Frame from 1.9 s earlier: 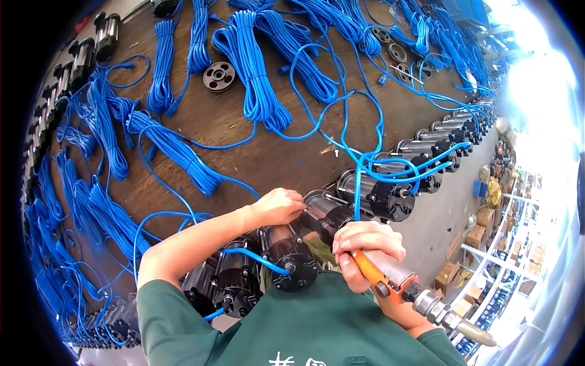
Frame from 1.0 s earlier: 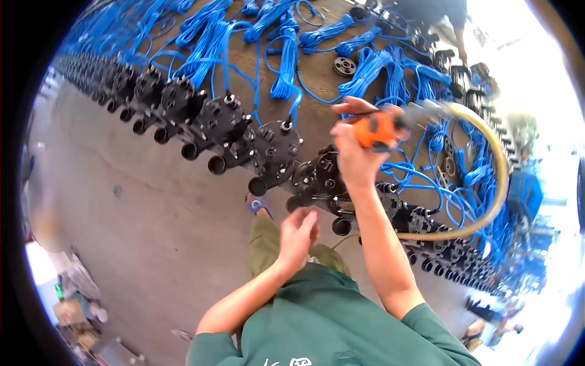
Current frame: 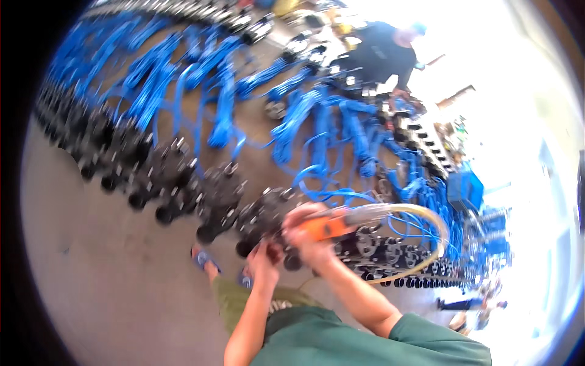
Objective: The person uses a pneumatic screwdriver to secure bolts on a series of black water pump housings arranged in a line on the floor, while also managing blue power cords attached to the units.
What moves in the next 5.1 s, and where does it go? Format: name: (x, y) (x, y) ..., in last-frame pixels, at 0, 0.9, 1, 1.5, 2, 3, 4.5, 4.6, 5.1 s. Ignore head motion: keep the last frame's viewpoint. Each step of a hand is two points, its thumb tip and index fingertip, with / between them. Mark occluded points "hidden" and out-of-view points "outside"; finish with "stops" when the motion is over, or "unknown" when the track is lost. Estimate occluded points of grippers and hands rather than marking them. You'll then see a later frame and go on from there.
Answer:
orange pneumatic screwdriver with air hose: (324, 225) (331, 224) (332, 223) (336, 218) (335, 223) (334, 184) (305, 171) (302, 169) (338, 182)
left hand: (265, 238)/(265, 238) (260, 242)/(249, 238) (257, 241)/(261, 240) (266, 240)/(271, 236) (266, 240)/(270, 238) (270, 236)/(239, 211) (272, 242)/(255, 205) (271, 242)/(254, 205) (268, 238)/(246, 208)
right hand: (291, 230)/(294, 217) (301, 226)/(301, 208) (305, 224)/(306, 205) (311, 222)/(312, 199) (308, 225)/(310, 207) (311, 187)/(318, 172) (277, 172)/(279, 156) (276, 171)/(278, 153) (303, 183)/(306, 157)

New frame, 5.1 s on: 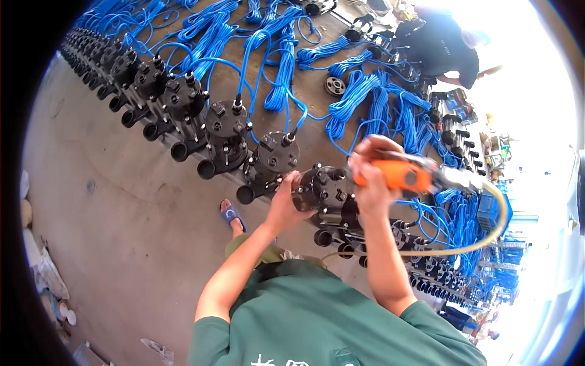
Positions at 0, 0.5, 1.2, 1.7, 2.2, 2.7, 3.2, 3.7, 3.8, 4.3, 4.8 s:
orange pneumatic screwdriver with air hose: (399, 175) (369, 202) (387, 223) (447, 269) (445, 243) (426, 217) (431, 216) (424, 217) (434, 218) (430, 209) (395, 208)
left hand: (312, 209)/(298, 175) (317, 226)/(316, 218) (315, 222)/(314, 219) (365, 143)/(363, 138) (339, 207)/(342, 208) (334, 208)/(335, 205) (338, 212)/(342, 212) (322, 200)/(327, 203) (317, 200)/(322, 201) stops
right hand: (365, 167)/(373, 142) (343, 203)/(346, 187) (363, 223)/(367, 208) (429, 253)/(440, 243) (427, 229)/(434, 227) (409, 206)/(419, 200) (411, 206)/(422, 200) (408, 206)/(418, 201) (415, 209)/(427, 202) (403, 199)/(417, 189) (377, 192)/(385, 180)

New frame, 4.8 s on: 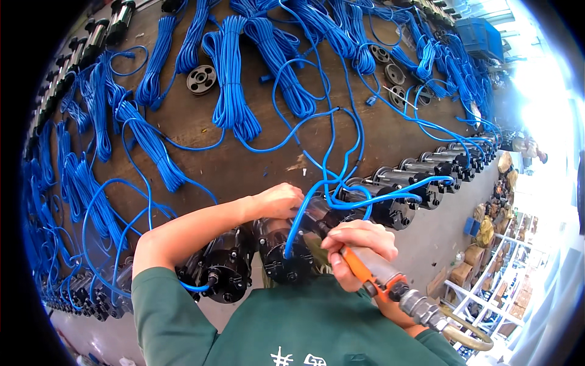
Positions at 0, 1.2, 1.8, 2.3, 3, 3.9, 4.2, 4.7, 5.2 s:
orange pneumatic screwdriver with air hose: (370, 270) (435, 259) (393, 271) (372, 236) (348, 223) (414, 205) (381, 184) (404, 228) (439, 221)
left hand: (298, 216)/(299, 210) (338, 203)/(338, 199) (352, 216)/(304, 227) (351, 214)/(310, 207) (339, 215)/(299, 210) (340, 220)/(311, 223) (335, 216)/(304, 221) (337, 226)/(320, 228) (343, 210)/(338, 205)
right hand: (338, 249)/(337, 234) (405, 261)/(405, 250) (357, 279)/(349, 275) (336, 244)/(327, 234) (328, 247)/(317, 238) (392, 226)/(394, 216) (363, 209)/(360, 196) (384, 250)/(381, 245) (414, 241)/(417, 230)

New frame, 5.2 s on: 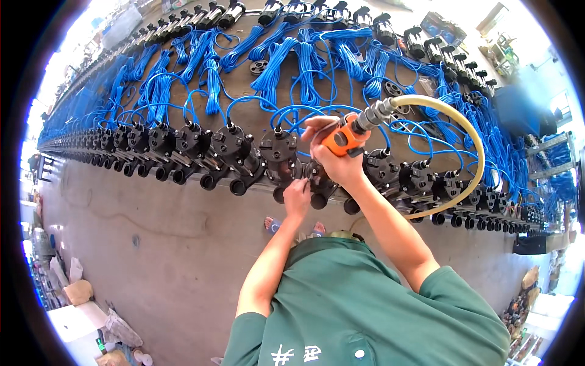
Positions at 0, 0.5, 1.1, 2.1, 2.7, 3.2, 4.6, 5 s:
orange pneumatic screwdriver with air hose: (345, 137) (327, 147) (424, 161) (376, 144) (373, 114) (327, 130) (397, 154) (397, 153)
left hand: (309, 184)/(307, 179) (307, 188)/(307, 185) (319, 119)/(318, 119) (325, 173)/(328, 173) (309, 169)/(311, 169) (309, 168)/(313, 169) (341, 188)/(344, 186) (340, 187)/(344, 186)
right hand: (314, 146)/(311, 122) (308, 159)/(303, 144) (393, 150)/(403, 134) (358, 135)/(368, 127) (348, 122)/(364, 106) (315, 124)/(316, 115) (374, 161)/(373, 137) (374, 160)/(374, 136)

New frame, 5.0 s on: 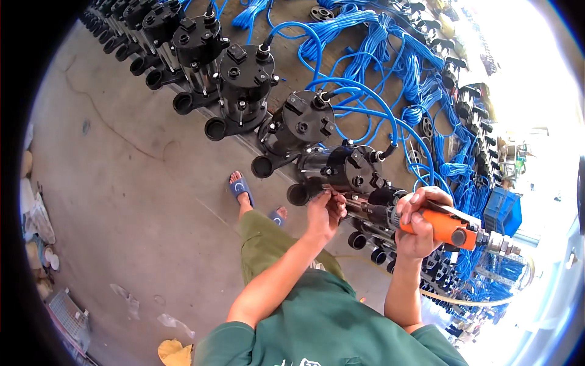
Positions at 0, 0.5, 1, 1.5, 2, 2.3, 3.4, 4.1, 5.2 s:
orange pneumatic screwdriver with air hose: (444, 227) (432, 222) (429, 213) (404, 175) (442, 178) (423, 162) (416, 138) (469, 245) (482, 260)
left hand: (327, 191)/(333, 193) (325, 192)/(333, 193) (337, 199)/(307, 170) (336, 195)/(315, 152) (324, 190)/(312, 147) (326, 188)/(314, 149) (331, 197)/(330, 150) (329, 199)/(330, 192) (428, 141)/(428, 139)
right hand: (416, 216)/(431, 189) (402, 211)/(414, 190) (397, 203)/(404, 176) (361, 169)/(367, 144) (417, 164)/(430, 147) (399, 152)/(410, 138) (381, 126)/(389, 110) (439, 227)/(455, 204) (467, 241)/(479, 232)

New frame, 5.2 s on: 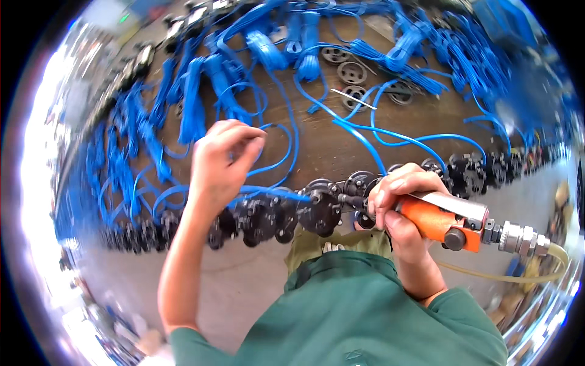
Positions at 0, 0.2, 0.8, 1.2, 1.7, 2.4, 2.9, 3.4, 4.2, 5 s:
orange pneumatic screwdriver with air hose: (441, 221) (427, 229) (364, 218) (359, 207) (289, 236) (350, 246) (378, 254) (371, 254) (359, 242) (309, 216)
left hand: (262, 155)/(262, 150) (310, 182)/(321, 177) (318, 193)/(330, 194) (303, 194)/(312, 189) (302, 197)/(312, 192) (249, 120)/(252, 118) (336, 210)/(343, 205) (341, 206)/(344, 205) (341, 210)/(345, 209) (347, 211)/(304, 198)
right hand: (384, 217)/(387, 196) (389, 214)/(398, 193) (341, 197)/(350, 184) (334, 195)/(346, 174) (280, 214)/(275, 198) (312, 228)/(302, 206) (353, 249)/(343, 224) (349, 248)/(336, 221) (336, 244)/(329, 225) (284, 220)/(265, 197)

